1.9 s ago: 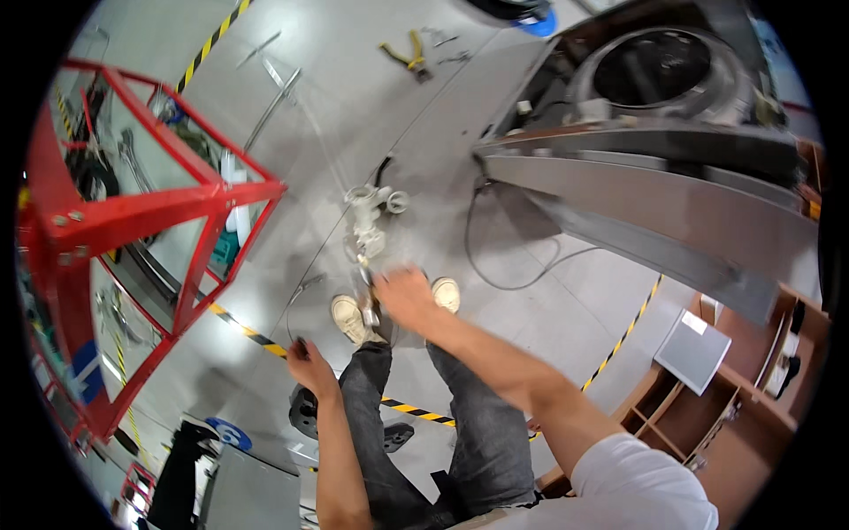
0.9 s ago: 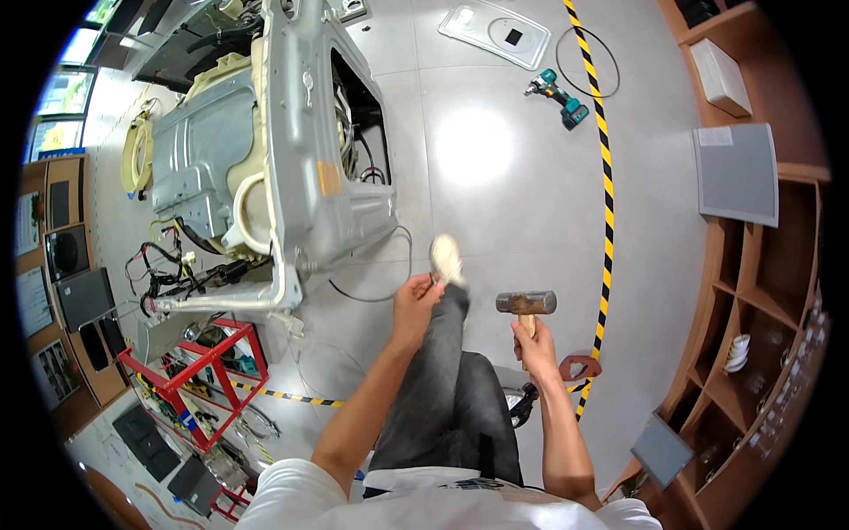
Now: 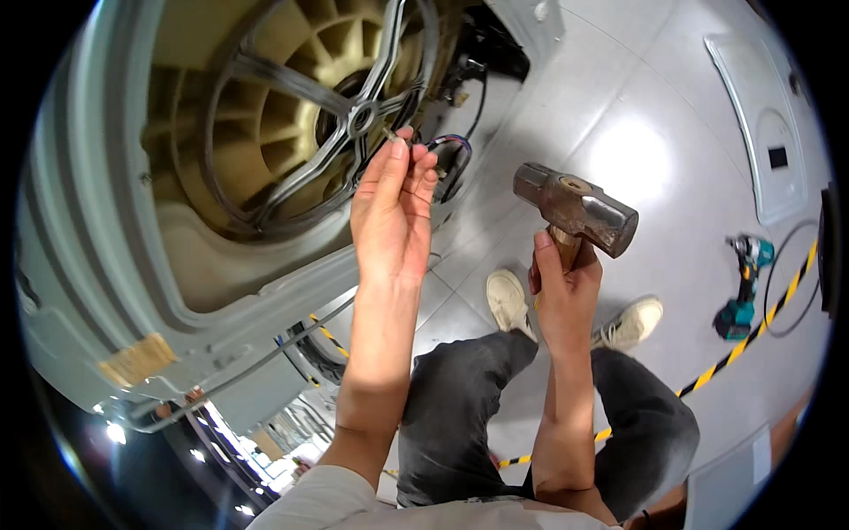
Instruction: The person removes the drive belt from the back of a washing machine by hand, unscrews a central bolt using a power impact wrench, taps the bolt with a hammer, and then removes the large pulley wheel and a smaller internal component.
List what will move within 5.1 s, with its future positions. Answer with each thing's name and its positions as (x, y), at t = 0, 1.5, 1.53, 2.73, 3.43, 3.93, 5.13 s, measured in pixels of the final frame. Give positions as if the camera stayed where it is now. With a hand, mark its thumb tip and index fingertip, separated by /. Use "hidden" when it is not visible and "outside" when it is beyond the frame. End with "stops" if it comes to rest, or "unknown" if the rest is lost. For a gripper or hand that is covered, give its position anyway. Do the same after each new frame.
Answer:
sledge hammer with wooden handle: (573, 215) (530, 182) (522, 177) (491, 160) (496, 164) (500, 163) (578, 189)
steel hex bolt: (394, 136) (375, 107) (376, 107) (380, 109) (381, 110) (380, 109) (395, 110)
left hand: (397, 144)/(408, 131) (364, 117)/(380, 106) (364, 117)/(380, 105) (363, 118)/(384, 104) (360, 119)/(382, 104) (358, 117)/(382, 105) (378, 120)/(393, 110)
right hand: (540, 239)/(541, 240) (491, 211)/(495, 198) (485, 206)/(488, 194) (445, 167)/(445, 153) (448, 175)/(446, 155) (443, 173)/(442, 149) (543, 197)/(547, 191)

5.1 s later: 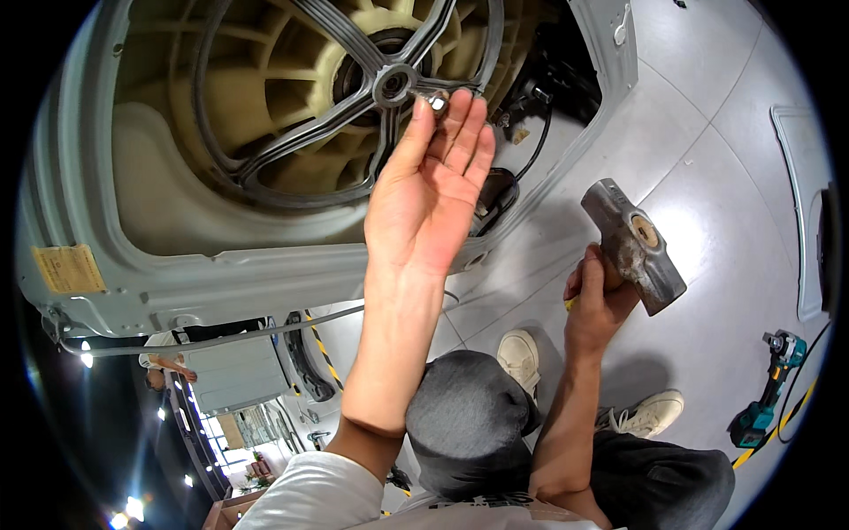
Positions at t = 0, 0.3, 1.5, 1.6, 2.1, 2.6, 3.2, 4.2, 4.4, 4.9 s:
sledge hammer with wooden handle: (630, 249) (619, 248) (532, 177) (547, 183) (503, 156) (557, 178) (664, 258) (663, 285) (672, 299) (672, 299)
steel hex bolt: (435, 102) (411, 93) (422, 98) (423, 98) (416, 98) (415, 100) (414, 99) (421, 97) (427, 95) (415, 77)
left hand: (412, 110)/(433, 103) (392, 105)/(408, 98) (395, 97)/(418, 92) (396, 99)/(420, 93) (389, 100)/(421, 89) (392, 100)/(419, 95) (394, 101)/(410, 101) (390, 109)/(438, 89) (376, 126)/(438, 110) (351, 127)/(421, 111)
right hand: (589, 251)/(595, 245) (576, 255)/(585, 245) (488, 186)/(494, 157) (489, 185)/(495, 157) (479, 181)/(477, 153) (512, 190)/(521, 172) (640, 258)/(638, 266) (668, 276)/(678, 283) (554, 140)/(540, 163) (426, 69)/(436, 124)

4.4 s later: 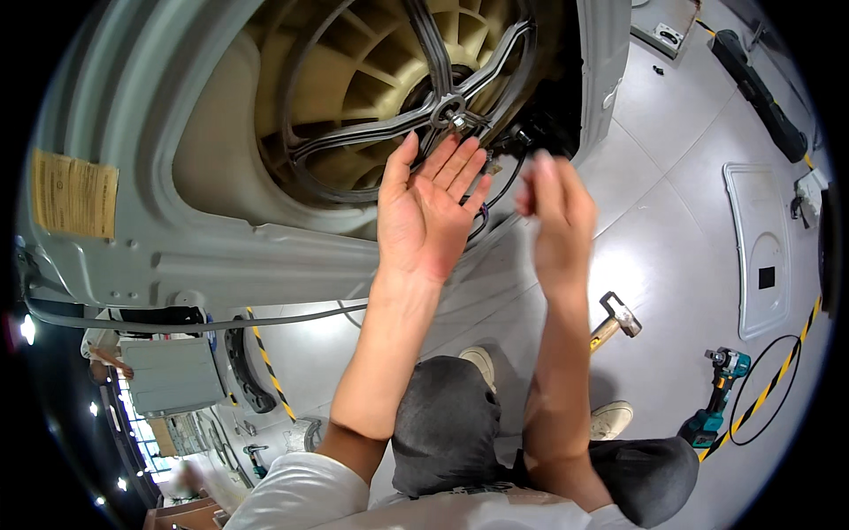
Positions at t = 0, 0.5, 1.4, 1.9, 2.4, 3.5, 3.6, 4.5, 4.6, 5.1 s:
steel hex bolt: (458, 122) (457, 105) (456, 115) stops
teal cordless impact wrench: (719, 390) (719, 390) (719, 390) (719, 390) (711, 391) (545, 236) (540, 235) (535, 237) (537, 239) (519, 244)
left hand: (412, 138)/(460, 136) (391, 133)/(452, 134) (387, 126)/(441, 123) (416, 120)/(446, 108) (424, 147)/(447, 147) (411, 124)/(404, 102) (411, 125)/(406, 103) (405, 133)/(404, 107) stops
right hand: (551, 177)/(533, 194) (467, 101)/(460, 148) (622, 305)/(625, 313) (738, 376)/(743, 379) (710, 385)/(712, 376) (514, 233)/(519, 205) (510, 234)/(514, 206) (495, 235)/(495, 208) (493, 237)/(492, 210) (477, 243)/(472, 219)

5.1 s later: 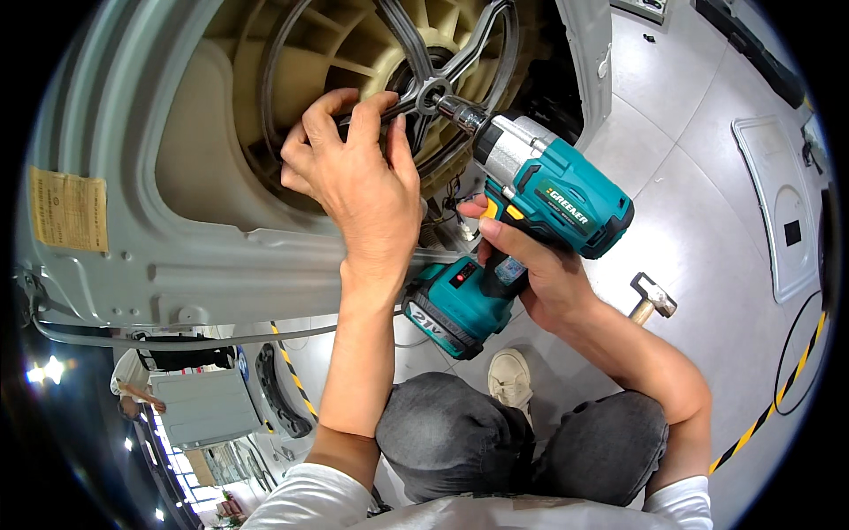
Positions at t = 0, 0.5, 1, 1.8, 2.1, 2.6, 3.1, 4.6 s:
steel hex bolt: (438, 99) (438, 98) (437, 98) (445, 103) (448, 102) (428, 114) hidden hidden
teal cordless impact wrench: (527, 219) (534, 218) (533, 211) (556, 211) (567, 208) (558, 211) (734, 302) (749, 360)
left hand: (397, 125)/(392, 101) (397, 124)/(390, 102) (397, 126)/(388, 102) (393, 127)/(387, 107) (430, 143)/(424, 137) (425, 116)/(442, 115) (594, 292)/(590, 290) (384, 133)/(380, 113)
right hand: (486, 227)/(479, 204) (485, 225)/(485, 206) (489, 224)/(491, 201) (510, 224)/(498, 203) (519, 211)/(501, 198) (522, 227)/(508, 200) (724, 298)/(718, 288) (677, 263)/(678, 250)

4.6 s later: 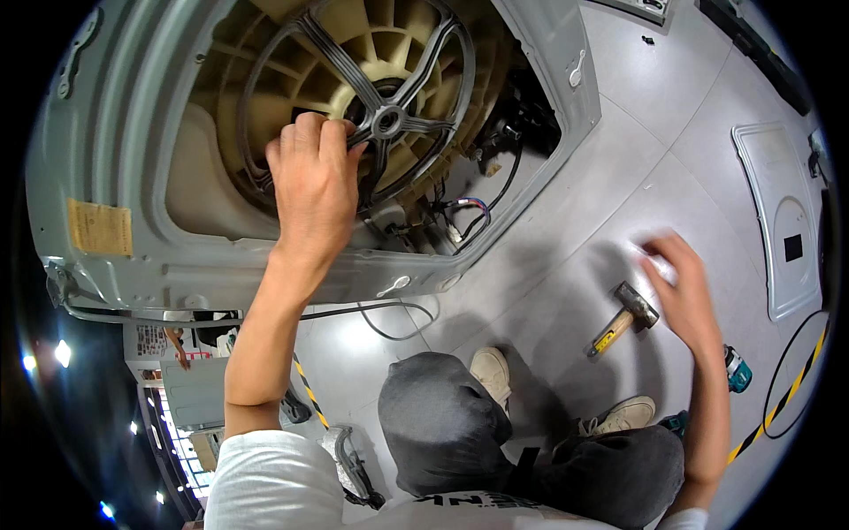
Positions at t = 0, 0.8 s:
right hand: (653, 269)/(656, 256) (412, 79)/(429, 110)

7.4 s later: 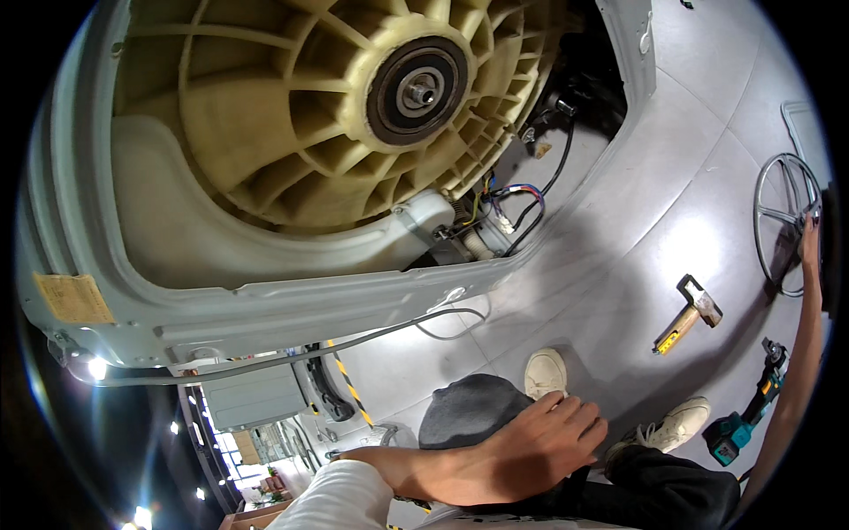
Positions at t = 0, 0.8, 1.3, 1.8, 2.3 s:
left hand: (588, 457)/(595, 428) (559, 481)/(570, 445) (555, 480)/(567, 445) (552, 476)/(570, 445) (569, 475)/(594, 440)

